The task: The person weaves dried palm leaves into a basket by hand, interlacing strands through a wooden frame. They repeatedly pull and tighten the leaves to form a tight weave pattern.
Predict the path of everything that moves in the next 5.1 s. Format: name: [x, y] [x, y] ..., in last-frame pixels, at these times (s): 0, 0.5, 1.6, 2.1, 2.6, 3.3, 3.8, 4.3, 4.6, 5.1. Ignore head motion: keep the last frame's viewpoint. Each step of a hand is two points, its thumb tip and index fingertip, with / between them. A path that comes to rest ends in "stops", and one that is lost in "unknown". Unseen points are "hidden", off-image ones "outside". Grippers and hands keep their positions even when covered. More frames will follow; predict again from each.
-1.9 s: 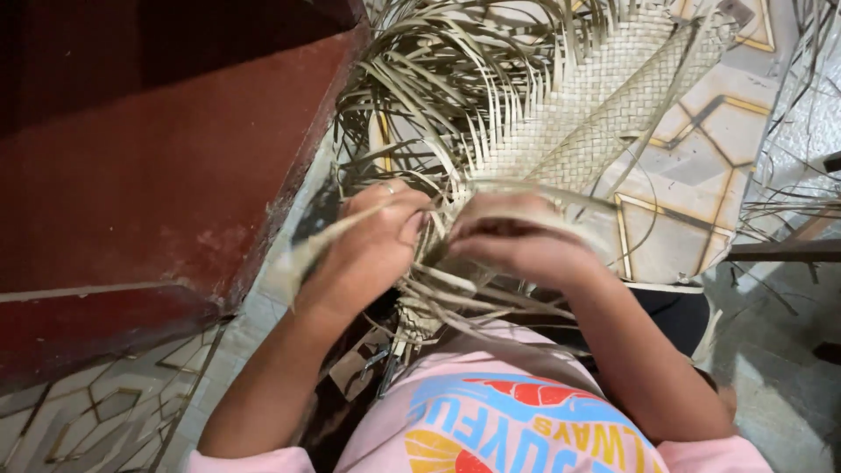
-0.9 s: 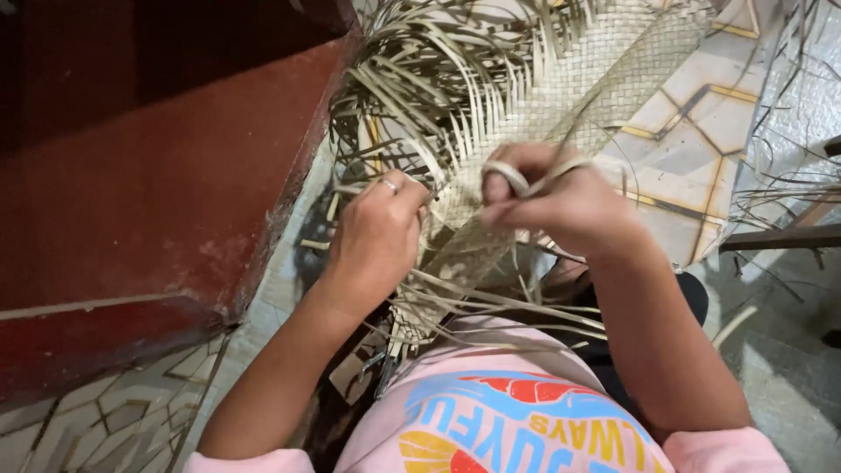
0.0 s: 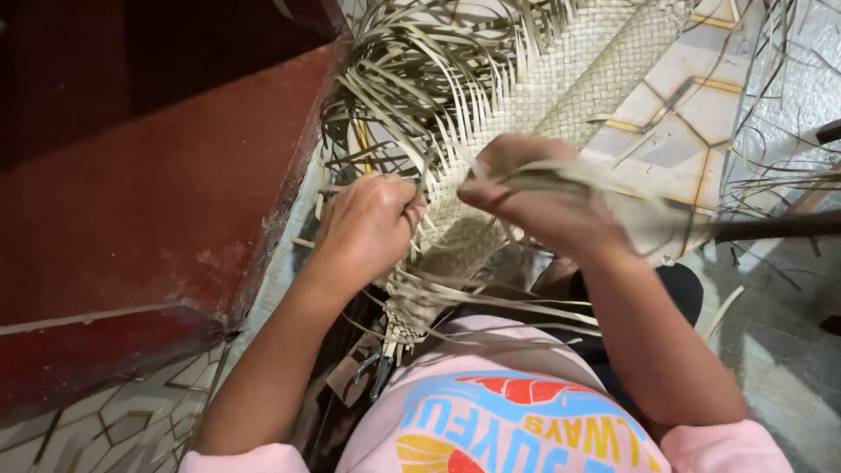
partly woven palm-leaf mat: [506, 131] [517, 138] [515, 132] [511, 141] [517, 148] [518, 151] [511, 141] [513, 136] [518, 127] [505, 132]
left hand: [414, 216]/[408, 224] [409, 213]/[419, 214] [421, 212]/[415, 212] [418, 210]/[416, 229] [436, 217]/[417, 237] [373, 14]/[383, 44] [390, 229]/[396, 228] [369, 239]/[360, 226] [413, 236]/[403, 229] [444, 259]/[445, 254]
right hand: [460, 204]/[473, 199] [428, 205]/[439, 212] [433, 197]/[430, 191] [464, 242]/[470, 235] [675, 110]/[735, 108] [460, 239]/[471, 246] [425, 230]/[419, 210] [424, 213]/[426, 208] [426, 170]/[423, 181] [415, 199]/[416, 189]

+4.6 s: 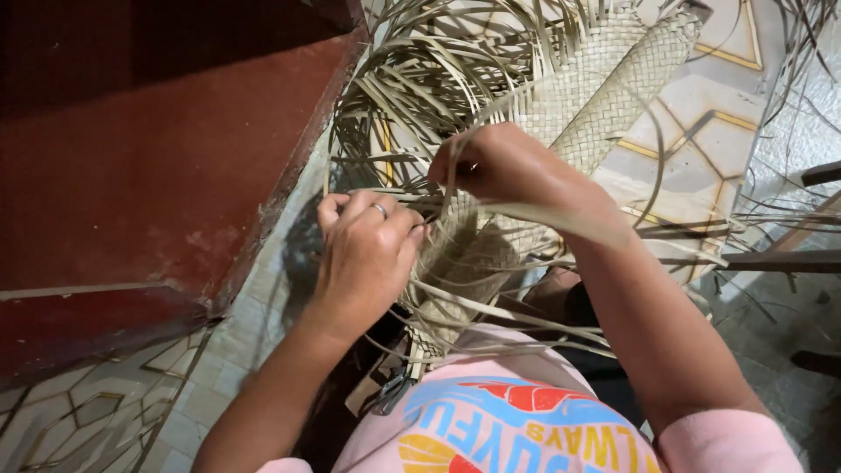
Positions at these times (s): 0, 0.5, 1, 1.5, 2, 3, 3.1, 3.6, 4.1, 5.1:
partly woven palm-leaf mat: [539, 138] [525, 142] [520, 164] [527, 144] [530, 152] [525, 146] [528, 151] [529, 164] [530, 162] [526, 158]
left hand: [424, 236]/[414, 228] [457, 262]/[458, 257] [469, 286]/[475, 264] [247, 246]/[208, 222] [405, 218]/[403, 215] [418, 230]/[419, 231] [404, 223]/[416, 222] [422, 224]/[407, 227] [434, 222]/[425, 228] [429, 214]/[425, 216]
right hand: [445, 172]/[439, 182] [426, 199]/[428, 190] [733, 35]/[752, 27] [446, 213]/[430, 202] [442, 216]/[441, 209] [454, 210]/[452, 203] [458, 224]/[459, 216] [451, 277]/[442, 276] [443, 219]/[447, 226] [443, 247]/[444, 243]

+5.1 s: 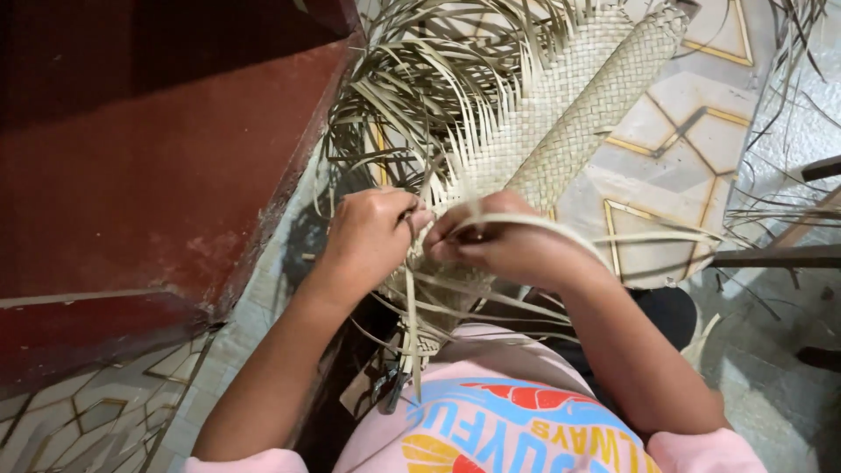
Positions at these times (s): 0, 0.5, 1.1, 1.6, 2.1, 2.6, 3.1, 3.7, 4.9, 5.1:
partly woven palm-leaf mat: [515, 155] [520, 154] [531, 141] [521, 149] [523, 147] [515, 167] [539, 139] [523, 153] stops
left hand: [422, 213]/[418, 215] [428, 213]/[420, 218] [436, 218]/[422, 222] [437, 218]/[434, 214] [435, 206]/[421, 212] [431, 220]/[427, 223] [440, 222]/[428, 228] [442, 216]/[452, 227] [455, 153]/[456, 155] [401, 26]/[389, 34]
right hand: [434, 244]/[435, 240] [438, 218]/[449, 220] [436, 195]/[444, 195] [473, 241]/[481, 225] [457, 226]/[472, 222] [498, 140]/[502, 130] [445, 179]/[458, 175] [606, 371]/[548, 341] [473, 245]/[457, 234] [469, 240]/[463, 236]

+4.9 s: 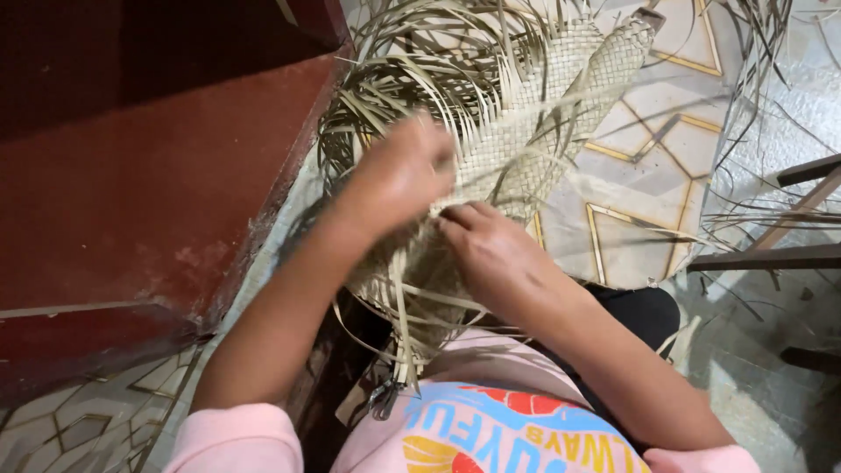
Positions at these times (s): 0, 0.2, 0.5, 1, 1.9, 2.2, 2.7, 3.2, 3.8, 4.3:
partly woven palm-leaf mat: [502, 168] [497, 167] [499, 156] [498, 160] [505, 145] [498, 153] [507, 142] [485, 171] [495, 161] [492, 155]
left hand: [434, 162]/[435, 164] [376, 41]/[365, 49] [365, 193]/[381, 184] [373, 231]/[371, 230] [401, 218]/[408, 211] [401, 213]/[399, 211] [419, 225]/[438, 206] [145, 189]/[113, 155] [384, 221]/[386, 215] [374, 216]/[387, 213]
right hand: [453, 251]/[438, 241] [451, 246]/[445, 242] [427, 223]/[412, 179] [412, 228]/[421, 220] [430, 204]/[426, 187] [426, 216]/[409, 203] [443, 195]/[442, 158] [536, 141]/[560, 88] [434, 220]/[430, 209] [398, 204]/[401, 196]

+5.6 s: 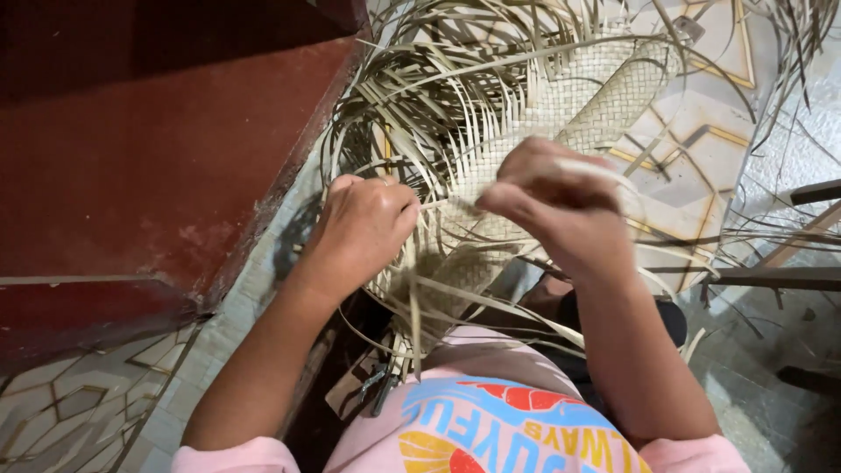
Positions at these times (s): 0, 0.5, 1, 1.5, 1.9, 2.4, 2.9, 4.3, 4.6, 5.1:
partly woven palm-leaf mat: [510, 158] [524, 154] [519, 156] [518, 161] [517, 158] [504, 177] [512, 152] [510, 163] [514, 158] [515, 149]
left hand: [412, 205]/[407, 227] [432, 218]/[422, 223] [419, 208]/[414, 203] [417, 201]/[423, 194] [420, 211]/[415, 209] [429, 211]/[412, 215] [432, 215]/[427, 218] [436, 208]/[427, 220] [428, 211]/[422, 219] [431, 207]/[432, 208]
right hand: [476, 214]/[487, 216] [448, 199]/[452, 211] [518, 210]/[521, 200] [483, 218]/[483, 218] [450, 173]/[439, 162] [459, 189]/[464, 184] [468, 161]/[464, 170] [490, 214]/[497, 207] [462, 186]/[461, 185] [468, 188]/[452, 183]

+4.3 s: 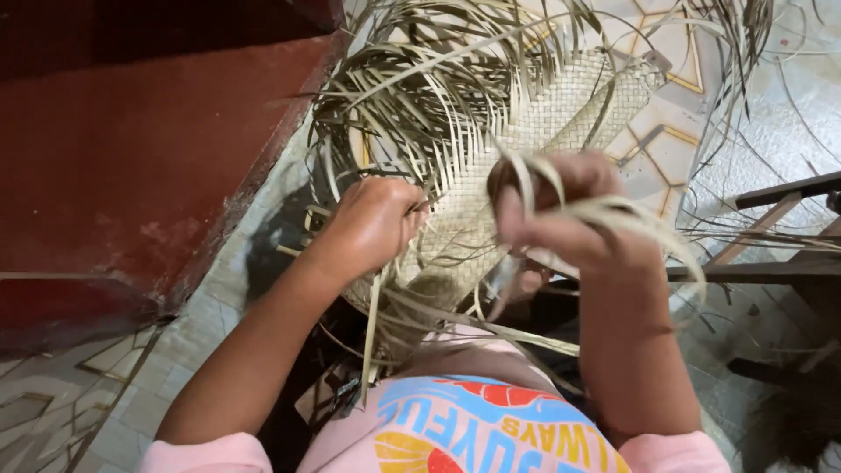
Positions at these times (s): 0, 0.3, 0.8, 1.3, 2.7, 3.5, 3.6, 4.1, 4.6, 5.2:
partly woven palm-leaf mat: [493, 181] [497, 178] [498, 169] [496, 170] [513, 185] [493, 191] [488, 188] stops
left hand: [422, 223]/[412, 234] [414, 226]/[408, 233] [417, 222]/[417, 223] [419, 219]/[421, 212] [419, 207]/[427, 234] [407, 152]/[394, 186] [381, 196]/[385, 212] [381, 227]/[381, 230] [400, 225]/[409, 221] [415, 223]/[426, 206]
right hand: [482, 240]/[488, 233] [449, 204]/[447, 202] [454, 206]/[438, 200] [422, 216]/[436, 206] [497, 278]/[484, 245] [507, 248]/[491, 233] [461, 235]/[443, 211] [418, 221]/[419, 212] [467, 251]/[473, 234] [450, 233]/[453, 223]

